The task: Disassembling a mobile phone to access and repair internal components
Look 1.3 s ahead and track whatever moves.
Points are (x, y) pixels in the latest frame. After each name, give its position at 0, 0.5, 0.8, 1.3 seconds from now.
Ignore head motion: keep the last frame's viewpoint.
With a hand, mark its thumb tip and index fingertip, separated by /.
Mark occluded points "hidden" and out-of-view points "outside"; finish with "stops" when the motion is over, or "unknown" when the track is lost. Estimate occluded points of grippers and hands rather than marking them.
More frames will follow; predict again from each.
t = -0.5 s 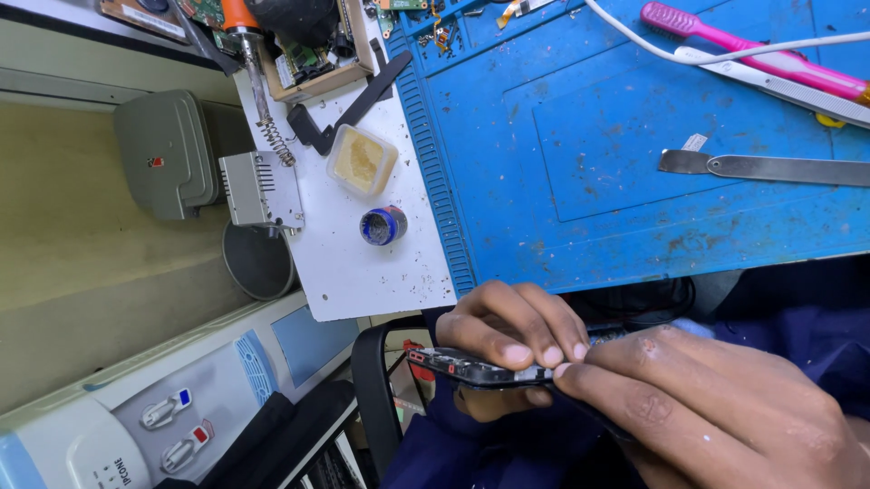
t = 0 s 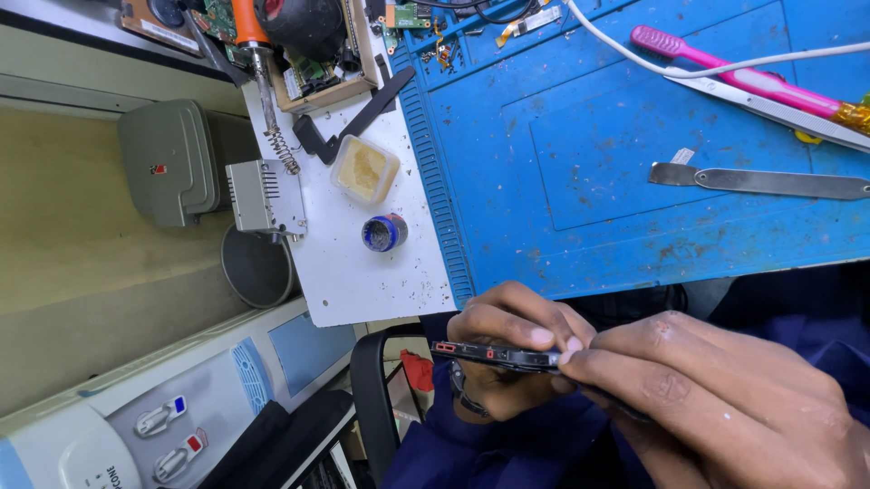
black mobile phone: (538, 363) (549, 358) (552, 370) (576, 383)
left hand: (568, 379)/(540, 340) (583, 380)/(560, 337) (586, 389)/(563, 352) (576, 392)/(591, 358)
right hand: (589, 385)/(557, 359) (625, 415)/(571, 364) (621, 411)/(575, 372) (642, 437)/(599, 374)

